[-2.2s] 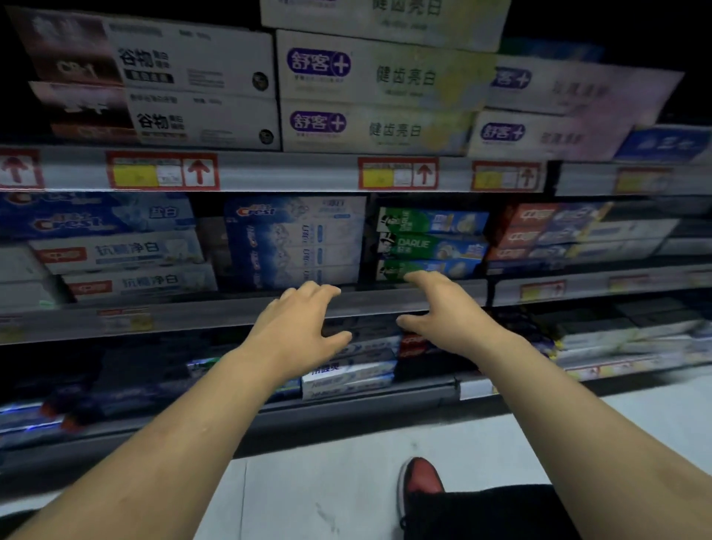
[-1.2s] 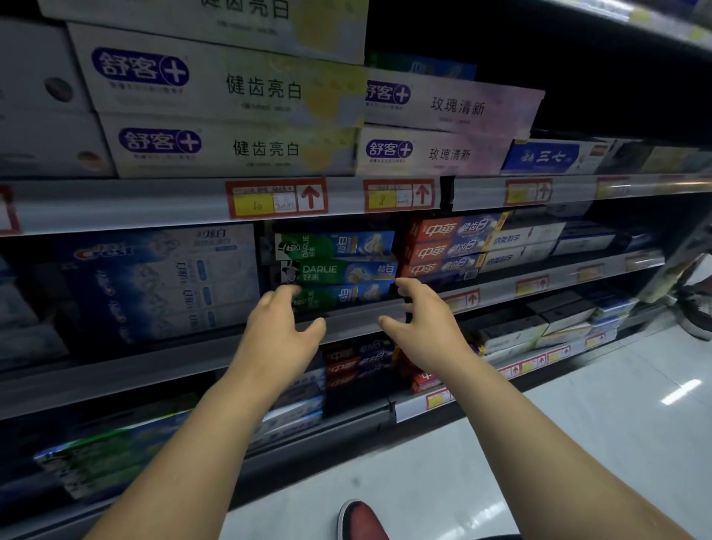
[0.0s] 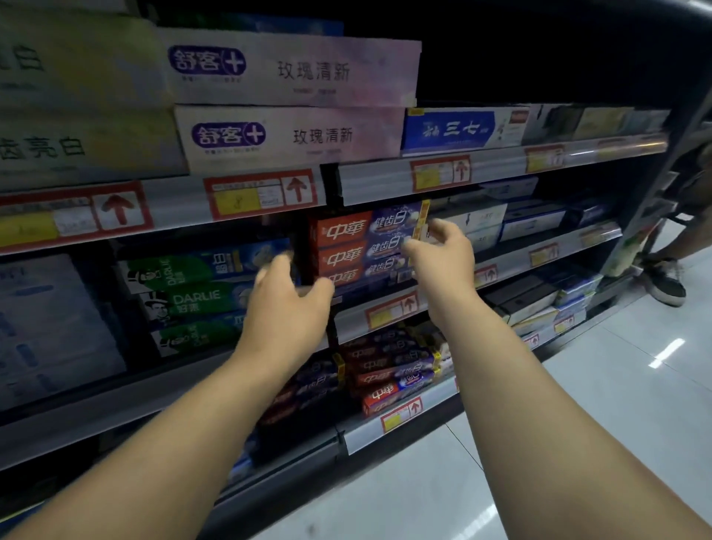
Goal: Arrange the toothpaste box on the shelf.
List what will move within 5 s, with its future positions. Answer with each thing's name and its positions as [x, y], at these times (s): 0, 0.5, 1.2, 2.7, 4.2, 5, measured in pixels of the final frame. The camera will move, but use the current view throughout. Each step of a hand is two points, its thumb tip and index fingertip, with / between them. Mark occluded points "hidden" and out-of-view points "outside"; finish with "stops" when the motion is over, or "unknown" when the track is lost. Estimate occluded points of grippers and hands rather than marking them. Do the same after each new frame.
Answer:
red and blue Zhonghua toothpaste box: [370, 224] [368, 222] [367, 377] [307, 423] hidden [307, 419]
left hand: [328, 270]/[293, 242] [324, 241]/[332, 248] [313, 449]/[305, 417] [286, 469]/[267, 449] [329, 368]/[315, 344] [334, 282]/[340, 269]
right hand: [408, 244]/[425, 222] [416, 247]/[428, 208] [440, 333]/[426, 338] [348, 411]/[348, 408] [372, 360]/[376, 335] [390, 262]/[405, 244]

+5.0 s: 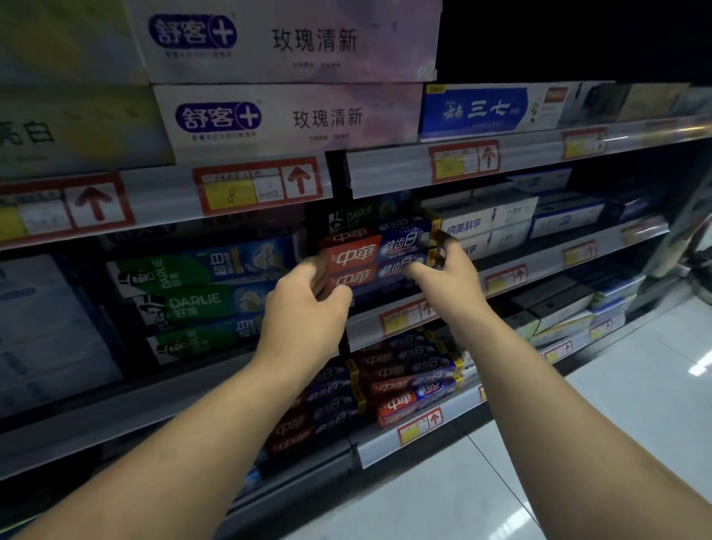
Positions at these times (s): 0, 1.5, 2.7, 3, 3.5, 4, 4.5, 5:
red and blue Zhonghua toothpaste box: [380, 245] [316, 455] [308, 420] stops
red and blue Zhonghua toothpaste box: [378, 272] [378, 272] [378, 272] [378, 272] [378, 272] [378, 272] [391, 279] [348, 357]
left hand: [344, 284]/[349, 270] [266, 505]/[259, 467] [297, 453]/[297, 434] [311, 456]/[300, 417] [363, 386]/[341, 346] [357, 308]/[349, 292] [357, 322]/[330, 278] [297, 408]/[282, 366]
right hand: [406, 262]/[424, 242] [377, 423]/[372, 434] [334, 413]/[339, 407] [351, 429]/[351, 398] [389, 360]/[396, 328] [422, 277]/[439, 260] [440, 273]/[462, 250] [414, 314]/[412, 299]

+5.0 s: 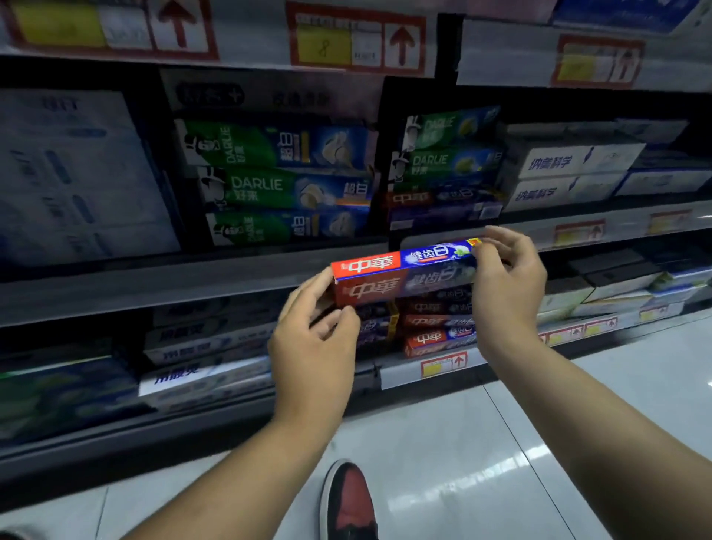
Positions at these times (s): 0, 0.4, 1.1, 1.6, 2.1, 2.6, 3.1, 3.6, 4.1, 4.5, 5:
red and blue Zhonghua toothpaste box: [406, 272] [362, 323] [352, 355] stops
red and blue Zhonghua toothpaste box: [445, 209] [445, 209] [445, 209] [445, 209] [445, 209] [445, 209] [446, 207] [459, 215] [390, 328] [351, 350] [345, 346]
left hand: [347, 310]/[338, 266] [303, 359]/[290, 323] [308, 378]/[303, 358] [316, 389]/[297, 362] [349, 375]/[327, 332] [413, 243]/[392, 209] [431, 222]/[385, 197] [403, 229]/[391, 223] [333, 352]/[326, 331] [308, 369]/[300, 354] [313, 376]/[295, 345]
right hand: [482, 243]/[483, 226] [441, 290]/[433, 283] [417, 364]/[413, 358] [402, 358]/[395, 357] [394, 351]/[401, 324] [484, 227]/[494, 216] [492, 199]/[500, 199] [534, 204]/[535, 214] [443, 303]/[450, 304] [405, 345]/[400, 337] [387, 354]/[392, 337]

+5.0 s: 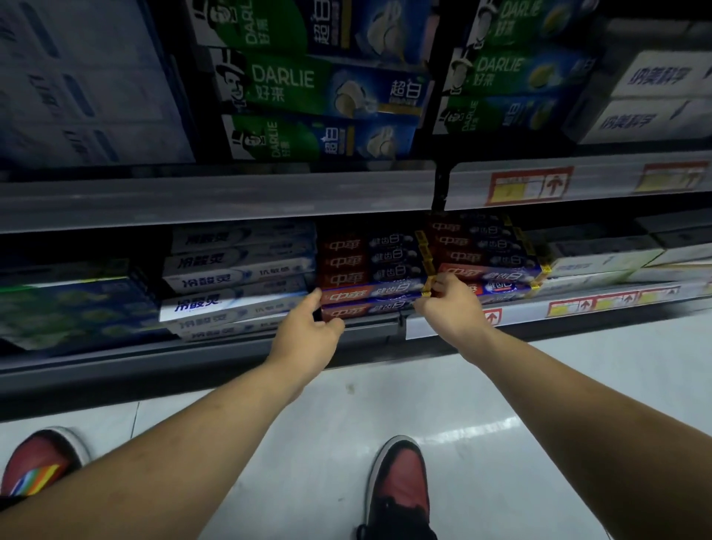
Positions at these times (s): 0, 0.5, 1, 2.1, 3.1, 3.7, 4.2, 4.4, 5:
green and blue Darlie toothpaste box: [309, 25] [309, 25] [309, 25] [309, 25] [309, 25] outside outside outside outside
left hand: [337, 318]/[319, 285] [312, 338]/[302, 280] [424, 142]/[400, 53] [223, 54]/[185, 33] [238, 79]/[200, 54] [215, 13]/outside outside outside unknown
right hand: [418, 302]/[424, 285] [394, 322]/[405, 265] [524, 155]/[608, 45] [362, 121]/[428, 59] [374, 103]/[449, 63] [385, 35]/[422, 3] [398, 6]/outside outside outside

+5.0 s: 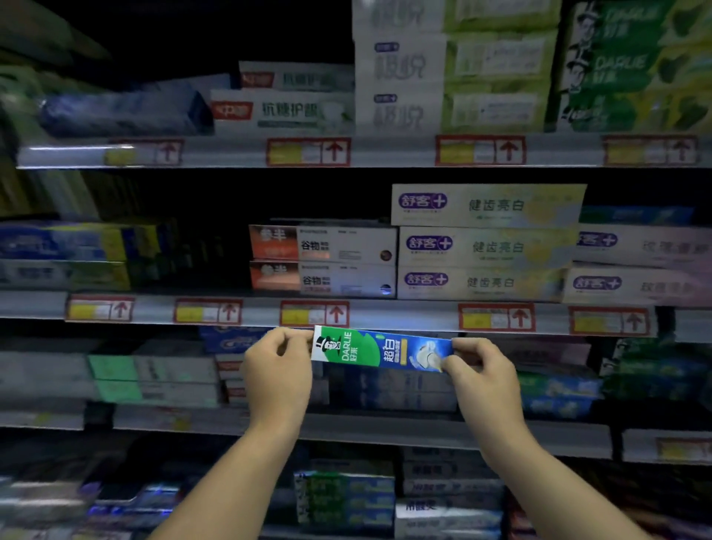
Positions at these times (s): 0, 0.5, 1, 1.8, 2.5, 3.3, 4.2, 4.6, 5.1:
green and blue Darlie toothpaste box: [382, 351] [296, 315] [295, 310] [381, 330] [367, 395] [444, 403] [485, 398] [483, 377] [344, 346]
left hand: [295, 339]/[319, 334] [208, 320]/[223, 301] [220, 326]/[225, 303] [298, 334]/[312, 317] [291, 388]/[310, 384] [373, 393]/[392, 389] [413, 392]/[434, 386] [409, 371]/[425, 358] [262, 345]/[276, 337]
right hand: [443, 359]/[444, 347] [362, 329]/[356, 306] [357, 323]/[353, 289] [455, 346]/[446, 314] [452, 412]/[427, 391] [524, 418]/[506, 394] [573, 415]/[551, 391] [573, 404]/[553, 376] [413, 360]/[403, 335]

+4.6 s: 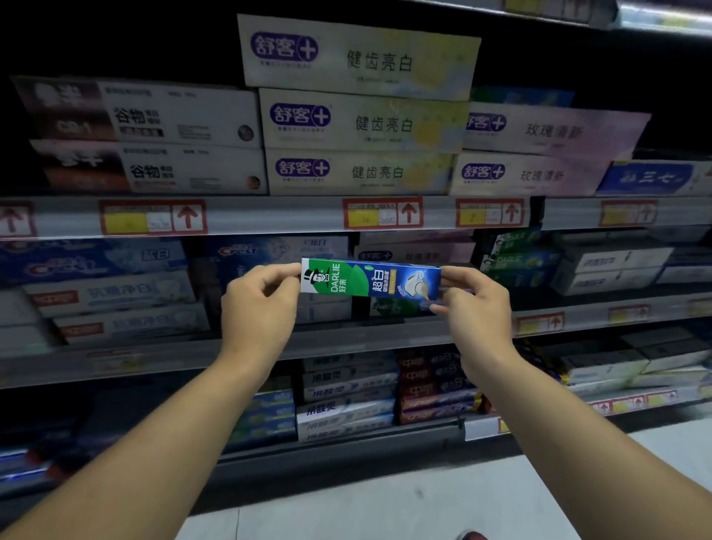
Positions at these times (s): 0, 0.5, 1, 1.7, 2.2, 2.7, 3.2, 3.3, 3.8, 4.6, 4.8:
green and blue Darlie toothpaste box: [370, 279] [198, 254] outside outside outside outside outside outside outside hidden hidden
left hand: [289, 280]/[307, 264] [62, 260]/[78, 246] outside outside outside outside [58, 303]/[53, 260] [102, 320]/[99, 274] [301, 346]/[299, 303] [397, 296]/[370, 281] [381, 294]/[358, 268]
right hand: [453, 296]/[438, 271] [290, 266]/[274, 236] [113, 260]/[59, 222] outside [3, 197]/outside outside [101, 271]/[104, 225] [156, 294]/[155, 247] [348, 342]/[343, 297] [453, 298]/[480, 280] [460, 297]/[480, 274]

